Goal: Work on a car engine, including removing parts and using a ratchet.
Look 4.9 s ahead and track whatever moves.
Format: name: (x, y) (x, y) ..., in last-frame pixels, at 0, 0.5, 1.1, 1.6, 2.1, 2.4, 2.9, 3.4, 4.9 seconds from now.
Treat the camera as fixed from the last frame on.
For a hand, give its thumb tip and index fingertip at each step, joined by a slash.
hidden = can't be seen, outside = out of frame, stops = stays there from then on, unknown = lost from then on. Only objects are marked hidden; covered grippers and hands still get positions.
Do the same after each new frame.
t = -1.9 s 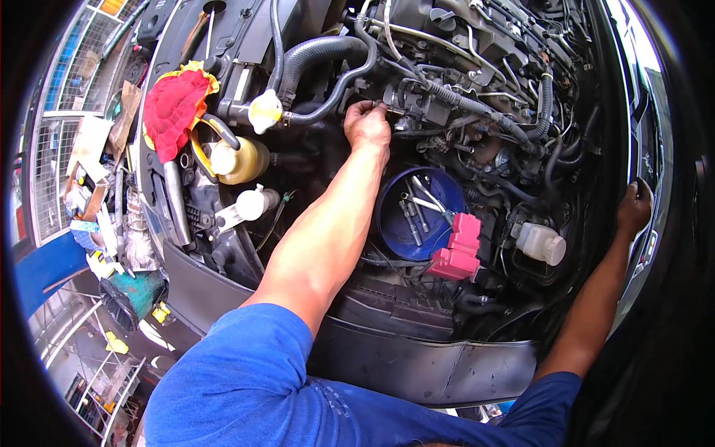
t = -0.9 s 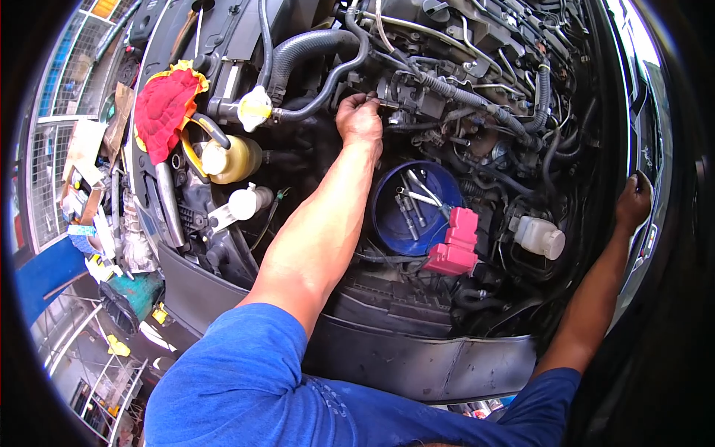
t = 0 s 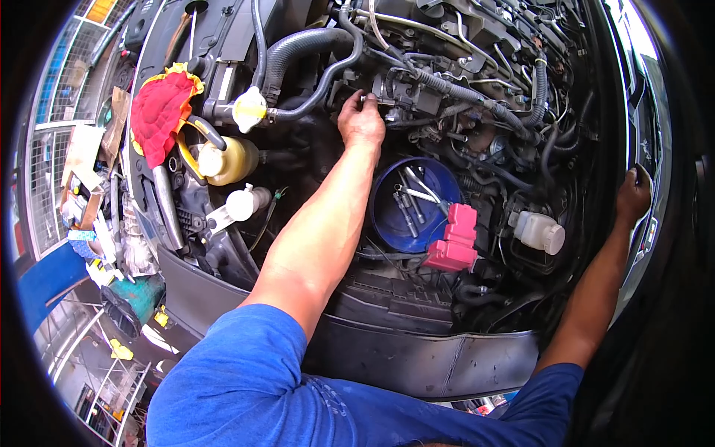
chrome socket with short extension: (378, 101) (378, 100) (377, 101) (355, 95) hidden hidden hidden hidden hidden
left hand: (372, 93)/(364, 89) (376, 97)/(363, 88) (372, 95)/(363, 85) (350, 88)/(347, 84) (349, 70)/(344, 61) (359, 83)/(360, 71) (362, 93)/(362, 80) (351, 70)/(355, 67) (342, 64)/(351, 60)

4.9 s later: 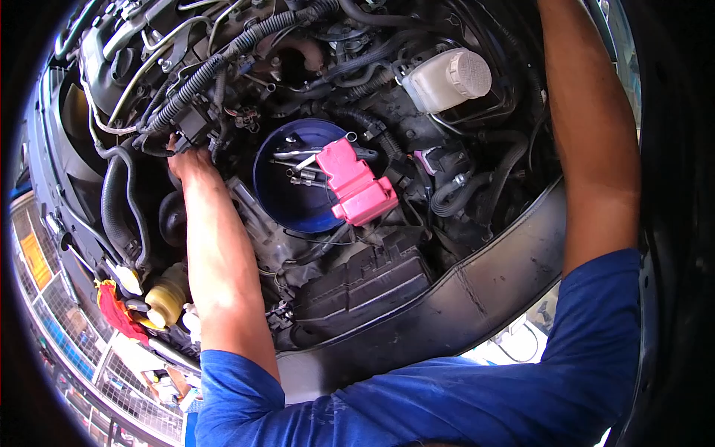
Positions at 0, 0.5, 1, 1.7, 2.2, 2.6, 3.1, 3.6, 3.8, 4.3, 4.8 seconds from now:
left hand: (171, 134)/(175, 121) (169, 132)/(174, 119) (169, 128)/(173, 117) (178, 123)/(180, 107) (178, 126)/(183, 107) (185, 121)/(187, 107) (173, 129)/(180, 109) (172, 126)/(180, 112) (173, 124)/(180, 110) (175, 121)/(180, 115) (177, 120)/(184, 116)

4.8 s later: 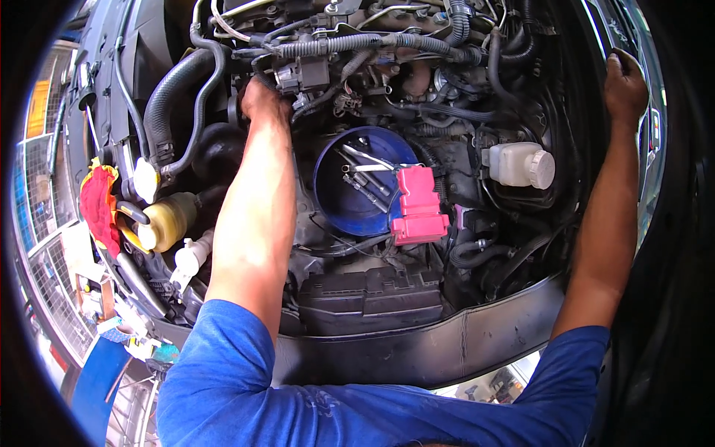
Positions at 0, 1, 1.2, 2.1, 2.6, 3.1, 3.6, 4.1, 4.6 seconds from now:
left hand: (265, 61)/(270, 61) (270, 67)/(265, 63) (266, 69)/(269, 65) (272, 65)/(277, 53) (270, 67)/(273, 59) (268, 66)/(272, 60) (268, 62)/(274, 56) (245, 73)/(231, 73) (294, 109)/(294, 103)

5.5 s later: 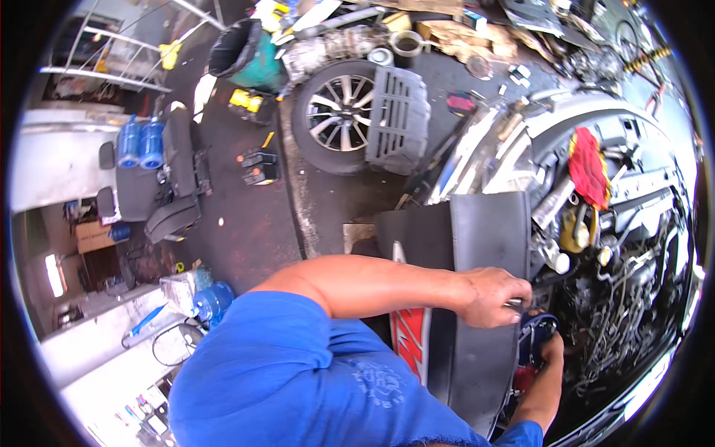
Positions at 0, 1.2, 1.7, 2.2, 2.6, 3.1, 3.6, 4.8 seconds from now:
chrome ratchet with dark grip: hidden (497, 411) (443, 446) (384, 446) outside (345, 438) (327, 424) (324, 437)
left hand: (511, 318)/(519, 302) (513, 394)/(508, 393) (462, 441)/(466, 445) outside outside outside (330, 436)/(339, 431) (319, 439)/(329, 444)
right hand: (544, 344)/(547, 334) (474, 423)/(515, 414) outside outside outside outside/(354, 446) (317, 432)/(324, 429) (317, 438)/(322, 439)

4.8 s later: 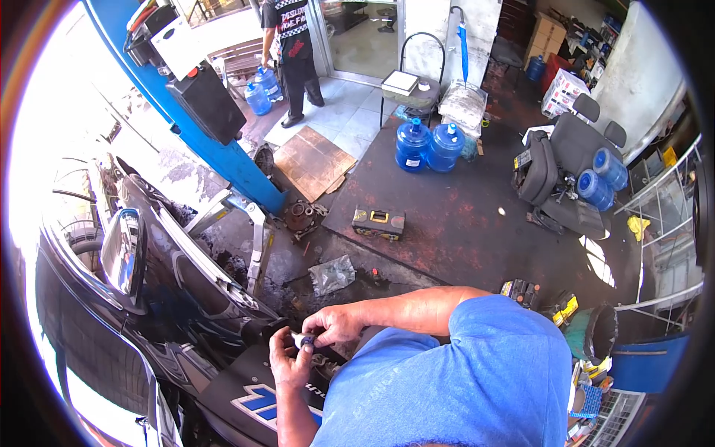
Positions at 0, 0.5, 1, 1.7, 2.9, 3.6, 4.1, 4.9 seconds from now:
chrome ratchet with dark grip: (307, 341) (303, 332) (273, 313) (293, 322) (300, 347) (296, 349) (302, 395) (304, 419)
left hand: (311, 345)/(288, 329) (309, 338)/(295, 323) (282, 312)/(262, 296) (278, 313)/(268, 313) (277, 341)/(273, 345) (268, 363)/(269, 361) (279, 398)/(269, 398) (275, 440)/(274, 429)
right hand: (316, 348)/(308, 343) (315, 336)/(305, 332) (283, 322)/(275, 318) (323, 57)/(286, 55) (200, 325)/(195, 303) (323, 348)/(313, 343) (329, 396)/(318, 389) (330, 414)/(318, 408)

